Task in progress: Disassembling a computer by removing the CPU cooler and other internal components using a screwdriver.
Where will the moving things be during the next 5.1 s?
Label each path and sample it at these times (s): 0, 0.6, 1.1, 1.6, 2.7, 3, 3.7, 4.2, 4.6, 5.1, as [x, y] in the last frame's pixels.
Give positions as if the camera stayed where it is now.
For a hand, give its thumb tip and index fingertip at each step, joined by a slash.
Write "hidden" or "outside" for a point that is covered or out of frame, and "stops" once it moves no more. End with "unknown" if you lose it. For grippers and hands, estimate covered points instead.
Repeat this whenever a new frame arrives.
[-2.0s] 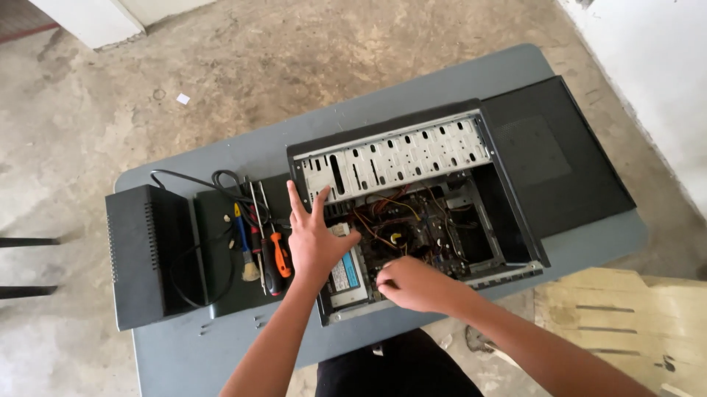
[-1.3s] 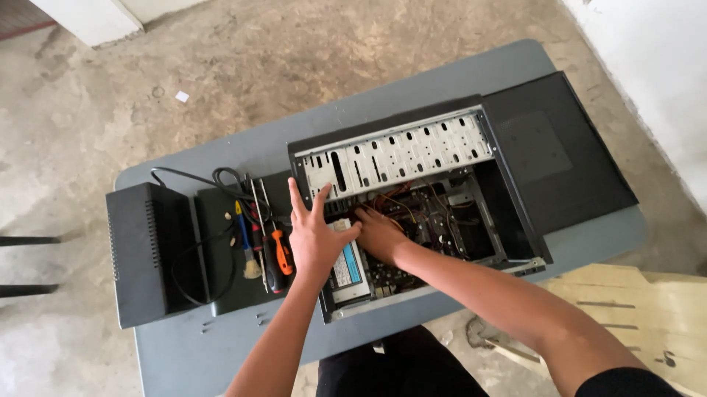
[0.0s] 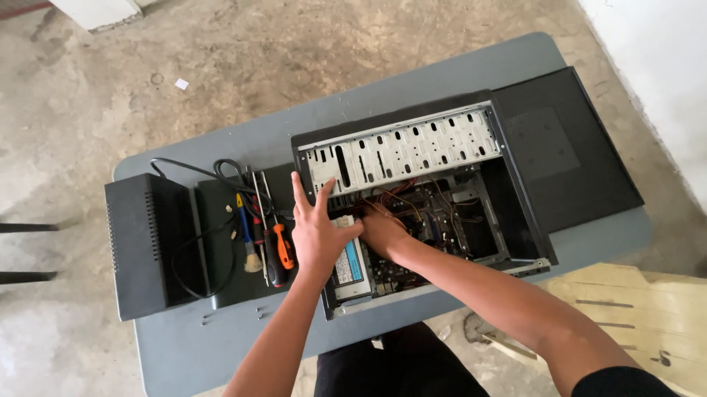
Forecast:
right hand: [367, 235]/[367, 236] [370, 233]/[369, 231] [370, 234]/[368, 231] [370, 232]/[368, 231] [373, 234]/[376, 238] [375, 235]/[379, 242] [381, 239]/[388, 233] [428, 192]/[426, 190] [400, 267]/[387, 226] [402, 256]/[391, 220]

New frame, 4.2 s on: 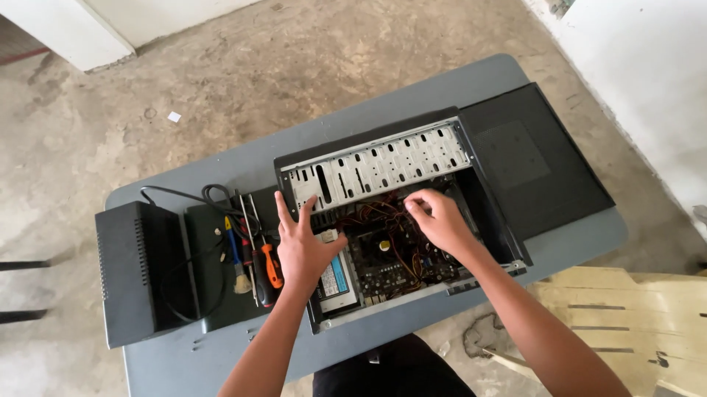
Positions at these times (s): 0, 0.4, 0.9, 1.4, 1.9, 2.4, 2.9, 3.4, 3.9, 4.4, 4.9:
CPU cooler with fan and aluminium heatsink: [386, 246] [387, 246] [387, 245] [394, 243] [407, 250] [434, 290] [367, 342] [272, 353] [216, 283] stops
left hand: [339, 239]/[315, 199] [345, 239]/[315, 199] [346, 239]/[313, 201] [346, 239]/[312, 200] [345, 237]/[310, 202] [332, 350]/[341, 351] [378, 375]/[349, 310] [302, 354]/[256, 333] [241, 286]/[196, 287] [244, 276]/[190, 279] [294, 281]/[271, 259]
right hand: [406, 204]/[405, 203] [386, 279]/[371, 240] [388, 269]/[375, 234] [403, 259]/[393, 224] [410, 251]/[402, 231] [456, 264]/[402, 270] [384, 301]/[361, 305] [353, 343]/[342, 336] [383, 346]/[383, 335] [401, 351]/[398, 342] [558, 230]/[551, 229]

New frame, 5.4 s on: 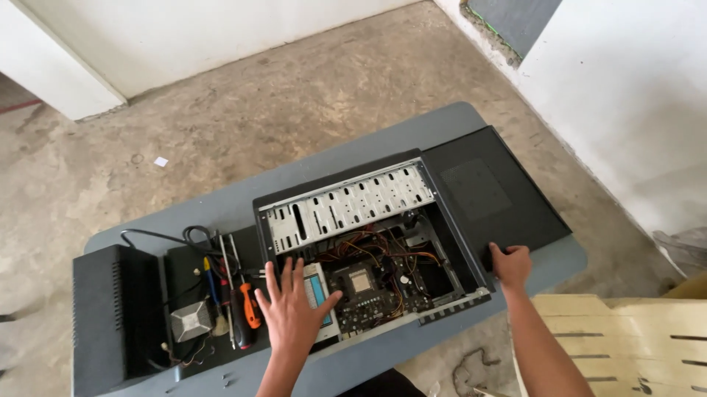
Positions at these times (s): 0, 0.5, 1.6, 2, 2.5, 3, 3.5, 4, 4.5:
black case side panel: [494, 197] [504, 213] [519, 249] stops
long screwdriver with orange and black handle: hidden [495, 290] [492, 310] [492, 309] [491, 310] [495, 307] [531, 231] [455, 174] [448, 172]
left hand: [342, 294]/[298, 260] [344, 291]/[292, 258] [345, 291]/[317, 258] [349, 295]/[327, 257] [339, 293]/[320, 250] [339, 289]/[316, 248] [383, 249]/[372, 220] [418, 220]/[416, 195] [418, 218]/[416, 194]
right hand: [493, 242]/[507, 251] [532, 270]/[551, 278] [492, 312]/[497, 326] [481, 320]/[486, 334] [481, 319]/[483, 335] [488, 318]/[496, 346] [573, 219]/[574, 220] [454, 166]/[474, 154] [446, 155]/[473, 156]

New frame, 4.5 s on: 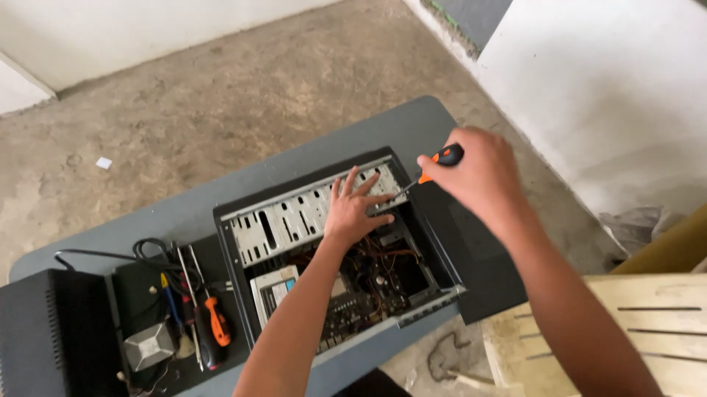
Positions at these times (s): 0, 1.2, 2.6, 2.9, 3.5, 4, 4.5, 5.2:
long screwdriver with orange and black handle: [426, 175] [415, 171] [412, 160] [414, 156] [426, 163] [430, 167] [504, 182] [470, 269]
left hand: [395, 220]/[392, 196] [393, 219]/[393, 195] [436, 189]/[408, 176] [425, 181]/[407, 162] [425, 183]/[416, 159] [419, 189]/[417, 169] [382, 200]/[387, 206] [391, 196]/[384, 187]
right hand: [426, 159]/[452, 160] [411, 172]/[404, 144] [415, 174]/[411, 164] [400, 179]/[409, 161] [426, 161]/[420, 150] [431, 157]/[426, 148] [527, 169]/[525, 166] [468, 289]/[482, 274]

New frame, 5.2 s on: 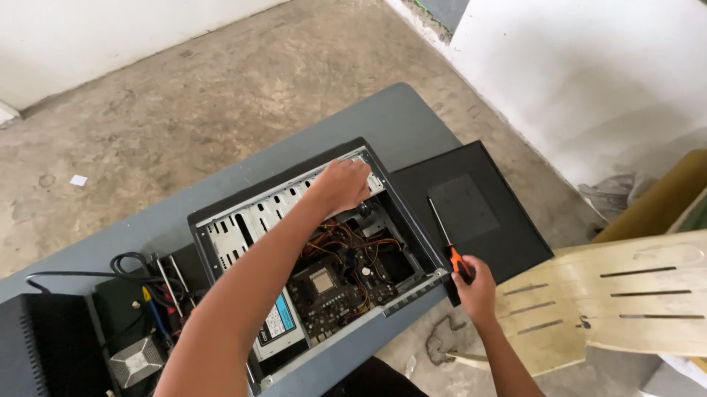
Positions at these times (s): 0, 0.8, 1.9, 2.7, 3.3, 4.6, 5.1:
silver hard drive with label: hidden [363, 211] outside outside outside outside hidden
left hand: [366, 188]/[359, 179] outside outside outside outside [217, 303]/[194, 289] [275, 269]/[246, 250]
right hand: [452, 273]/[464, 256] [353, 206]/[372, 220] outside outside/[351, 391] [358, 377]/[358, 366] [369, 269]/[367, 258] [451, 228]/[455, 232]

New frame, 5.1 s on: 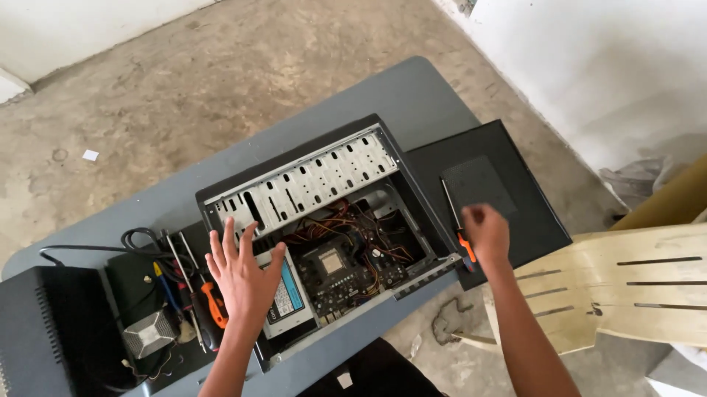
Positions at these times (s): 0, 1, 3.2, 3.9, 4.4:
black case side panel: [488, 201] [490, 203] [342, 252] [347, 271] [347, 271]
long screwdriver with orange and black handle: [462, 237] [516, 281] [448, 219] [473, 220] [434, 222]
grey power supply with blue label and cables: [282, 291] [288, 281] hidden [285, 281] [269, 273]
left hand: [284, 245]/[255, 225] [315, 279]/[273, 247] unknown
right hand: [464, 209]/[468, 213] [488, 249]/[514, 278] [424, 232]/[421, 226] [458, 224]/[450, 222] [427, 228]/[432, 226]

